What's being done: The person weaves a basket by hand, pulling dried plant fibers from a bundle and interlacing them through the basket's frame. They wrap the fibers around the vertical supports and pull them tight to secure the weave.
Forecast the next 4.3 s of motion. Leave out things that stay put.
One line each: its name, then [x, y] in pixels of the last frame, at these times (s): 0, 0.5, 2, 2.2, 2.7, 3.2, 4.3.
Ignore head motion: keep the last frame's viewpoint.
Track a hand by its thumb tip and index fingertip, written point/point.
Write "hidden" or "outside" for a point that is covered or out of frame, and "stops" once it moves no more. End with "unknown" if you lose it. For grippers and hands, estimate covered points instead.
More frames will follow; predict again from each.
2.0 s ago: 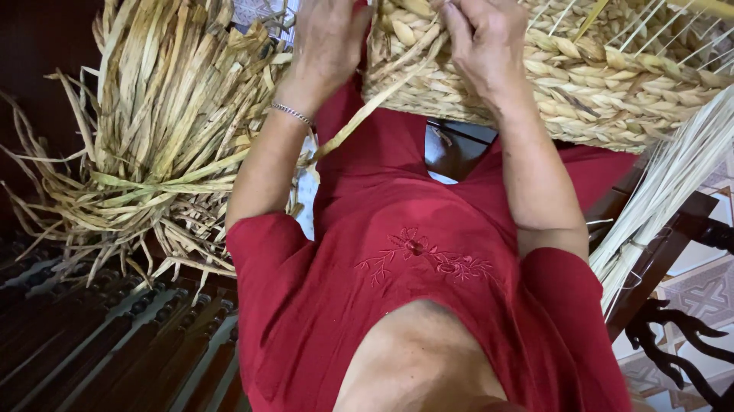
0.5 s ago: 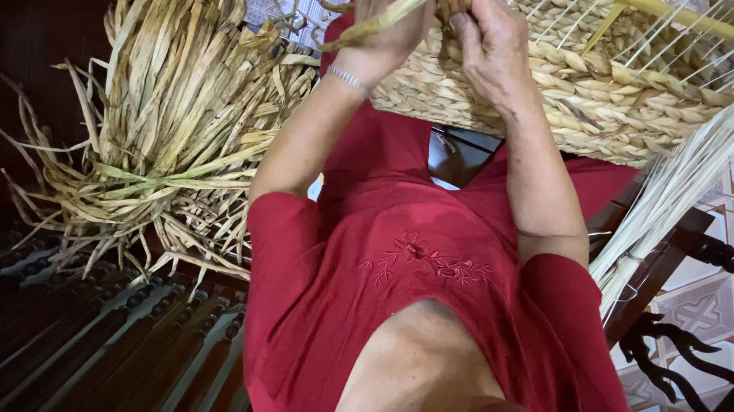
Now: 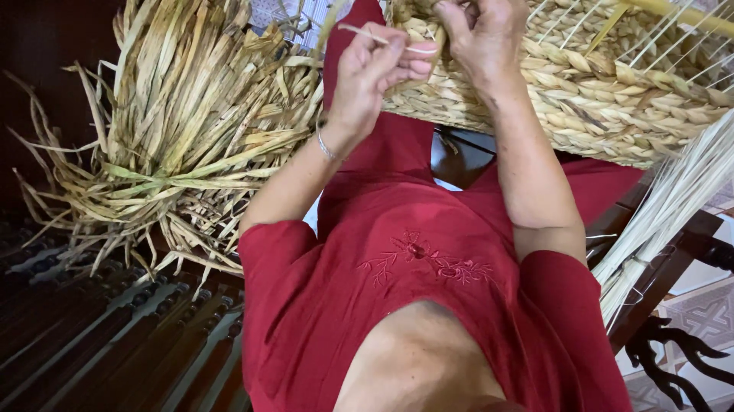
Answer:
woven basket with frame: [562, 76] [555, 76] [552, 72] [552, 70] [552, 69] [549, 69] [545, 69]
dried plant fiber strand: [438, 44] [425, 62] [400, 36] [380, 43] [382, 43] [375, 40] [345, 25]
dried plant fiber strand: hidden hidden hidden hidden hidden [373, 4] [569, 48]
left hand: [392, 46]/[401, 33] [394, 18]/[388, 2] outside/[394, 4] outside/[399, 22] outside/[388, 5] outside/[344, 1] [394, 9]/outside
right hand: outside [441, 12]/[435, 11] outside [414, 6]/outside outside [444, 5]/[440, 4] outside/[434, 7]

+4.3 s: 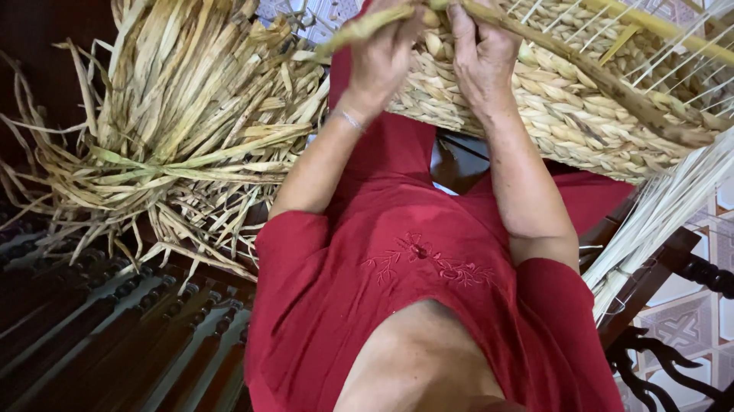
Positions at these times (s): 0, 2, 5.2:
woven basket with frame: [560, 87] [568, 84] [578, 89]
dried plant fiber strand: [367, 26] [381, 123] hidden
dried plant fiber strand: [585, 69] hidden [510, 34]
left hand: [417, 16]/[412, 6] [423, 25]/[422, 4] [461, 24]/[465, 12]
right hand: [457, 8]/[456, 17] [430, 31]/[427, 5] [538, 59]/[546, 55]

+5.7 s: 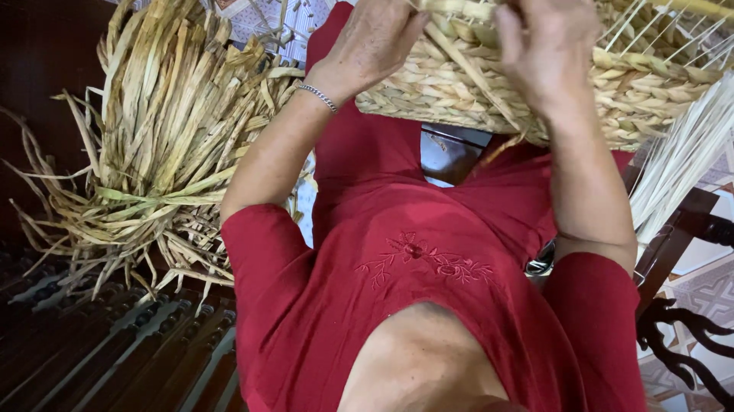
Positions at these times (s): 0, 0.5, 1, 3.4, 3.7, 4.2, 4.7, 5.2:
woven basket with frame: [539, 66] [541, 66] [542, 67] [474, 59] [494, 66] [534, 67] [538, 64] [541, 62]
dried plant fiber strand: [470, 72] [475, 71] [480, 70] [455, 57] [455, 57] [455, 57] [454, 64] [453, 72]
dried plant fiber strand: [470, 10] [475, 29] [523, 45] [521, 29] [521, 29] [521, 29] hidden hidden
long dried plant fiber strand: hidden hidden hidden hidden [339, 60] [549, 101] [599, 104] [674, 109]
right hand: [507, 10]/[505, 8] [503, 40]/[515, 42] [494, 88]/[509, 77] [512, 57]/[508, 53] [428, 93]/[422, 80] outside/[726, 40] unknown

